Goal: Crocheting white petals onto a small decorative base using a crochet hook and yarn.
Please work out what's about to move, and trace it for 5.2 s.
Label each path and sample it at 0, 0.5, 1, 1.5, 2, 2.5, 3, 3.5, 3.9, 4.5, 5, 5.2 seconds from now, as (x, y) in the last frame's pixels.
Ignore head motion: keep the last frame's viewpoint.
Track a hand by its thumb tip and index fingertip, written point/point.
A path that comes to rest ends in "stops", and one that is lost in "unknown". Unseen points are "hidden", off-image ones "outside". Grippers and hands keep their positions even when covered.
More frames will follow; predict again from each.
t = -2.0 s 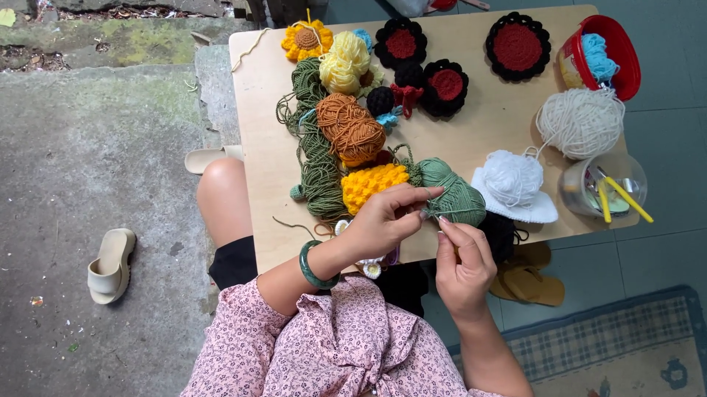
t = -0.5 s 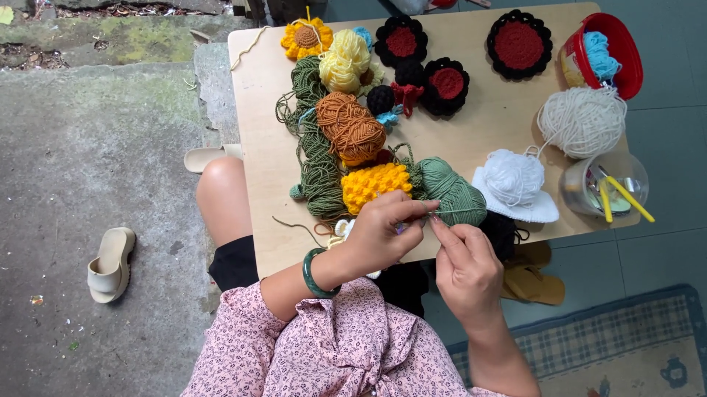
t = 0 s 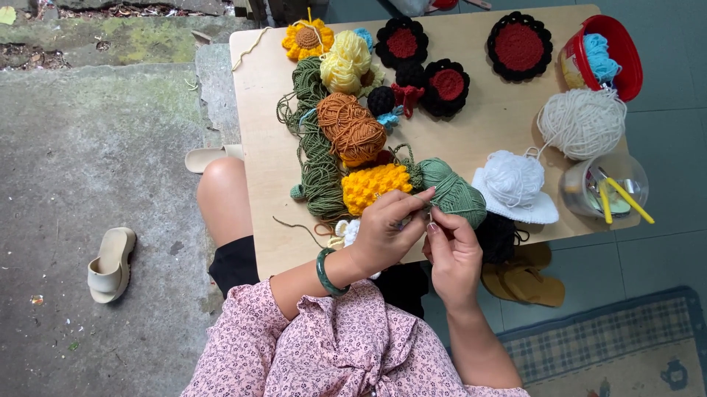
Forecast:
crochet hook with yellow handle: (431, 222) (429, 211) (435, 225) (432, 226) (432, 223) (433, 222) (435, 224) (435, 225) (441, 232) stops
left hand: (423, 210)/(432, 196) (419, 213)/(423, 190) (418, 220)/(433, 196) (419, 226)/(435, 207) (420, 220)/(426, 198) (417, 211)/(427, 193) (419, 214)/(432, 197) (419, 216)/(436, 199) (426, 225)/(441, 202) (424, 232)/(434, 213) stops
right hand: (434, 225)/(431, 209) (439, 224)/(431, 207) (441, 235)/(435, 211) (437, 237)/(434, 220) (437, 227)/(437, 218) (444, 233)/(439, 225) (444, 234)/(441, 226) (441, 236)/(439, 228) (445, 241)/(443, 219) (442, 242)/(437, 223) stops

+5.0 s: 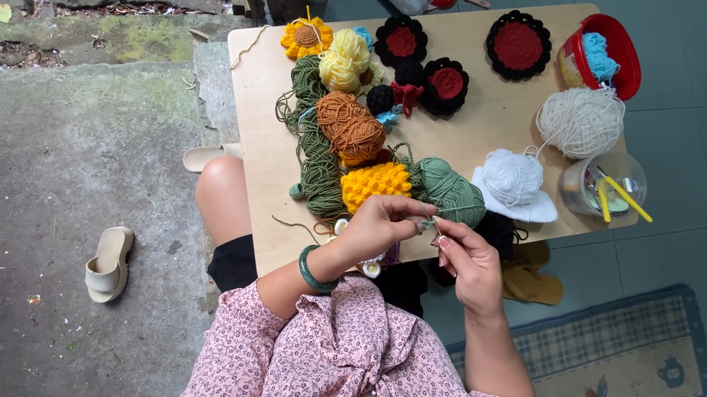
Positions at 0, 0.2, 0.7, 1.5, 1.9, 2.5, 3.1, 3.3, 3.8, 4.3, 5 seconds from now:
crochet hook with yellow handle: (439, 232) (437, 234) (432, 228) (430, 226) (430, 222) (429, 220) (424, 214) (424, 215) (428, 219) (426, 224) (428, 227)
left hand: (424, 228)/(433, 208) (420, 227)/(432, 210) (419, 228)/(430, 209) (425, 228)/(431, 211) (423, 224)/(428, 211) (422, 217)/(430, 210) (417, 213)/(423, 205) (415, 213)/(423, 207) (416, 215)/(427, 212) stops
right hand: (443, 241)/(437, 222) (441, 242)/(435, 223) (442, 241)/(431, 223) (454, 244)/(433, 227) (448, 237)/(432, 222) (436, 233)/(430, 216) (433, 230)/(428, 212) (433, 229)/(428, 212) (432, 231)/(428, 213) (427, 232)/(427, 222) (437, 237)/(428, 219)

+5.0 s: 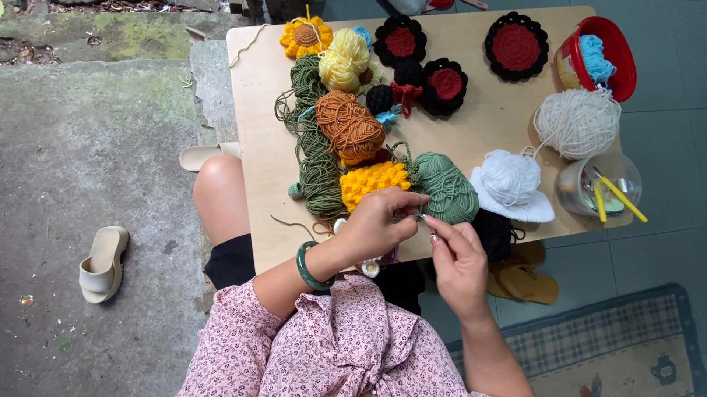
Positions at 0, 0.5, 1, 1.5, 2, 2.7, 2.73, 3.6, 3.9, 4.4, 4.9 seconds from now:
crochet hook with yellow handle: (428, 226) (431, 229) (432, 229) (429, 222) (430, 224) (432, 233) (436, 238) (431, 229) (427, 228) (435, 224) (429, 215)
left hand: (414, 219)/(423, 200) (425, 225)/(432, 204) (420, 223)/(430, 207) (420, 219)/(428, 195) (414, 220)/(425, 201) (414, 221)/(432, 206) (417, 222)/(434, 207) (423, 227)/(432, 212) (422, 226)/(432, 212) (425, 216)/(433, 205) (420, 216)/(424, 195)
right hand: (437, 237)/(427, 218) (435, 238)/(433, 217) (436, 240)/(435, 222) (431, 230)/(436, 212) (439, 234)/(435, 225) (441, 244)/(436, 236) (442, 244)/(438, 233) (444, 244)/(435, 225) (452, 246)/(431, 229) (440, 229)/(437, 210) (441, 229)/(433, 212)

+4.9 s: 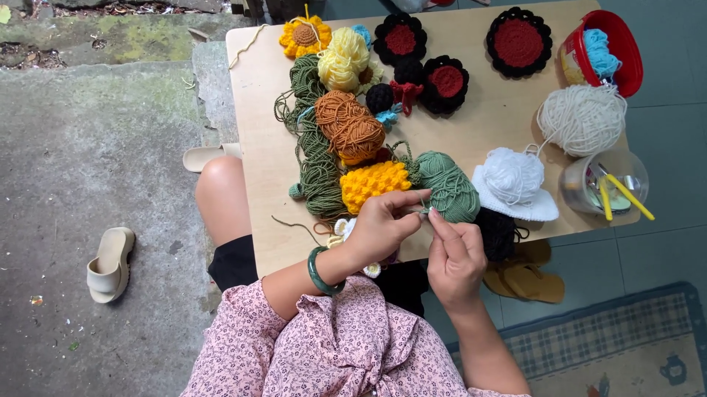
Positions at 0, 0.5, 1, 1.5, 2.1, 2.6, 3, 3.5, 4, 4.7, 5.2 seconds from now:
crochet hook with yellow handle: (430, 215) (437, 230) (438, 233) (437, 242) (439, 226) (440, 233) (440, 229) (479, 208) (452, 223) (444, 225) (439, 228)
small green crochet piece: (424, 215) (428, 220) (427, 223) (431, 223) (426, 220) (424, 223) (422, 220) (467, 197) (439, 218) (431, 221) (428, 221)
sage green yarn ball: (447, 185) (447, 185) (447, 185) (447, 185) (447, 185) (447, 185) (447, 185) (451, 203) (448, 179) stops
left hand: (421, 216)/(425, 194) (422, 221)/(432, 203) (430, 224)/(440, 205) (426, 223)/(439, 205) (427, 222)/(431, 199) (425, 225)/(436, 206) (425, 222)/(436, 205) (458, 198)/(471, 180) (431, 221)/(445, 187) (422, 220)/(434, 193) (428, 223)/(438, 192)
right hand: (442, 229)/(434, 212) (446, 239)/(437, 218) (444, 242)/(437, 220) (439, 233)/(437, 221) (447, 233)/(443, 223) (448, 241)/(444, 231) (450, 241)/(446, 232) (479, 216)/(478, 190) (458, 233)/(453, 211) (447, 233)/(443, 212) (446, 237)/(441, 215)

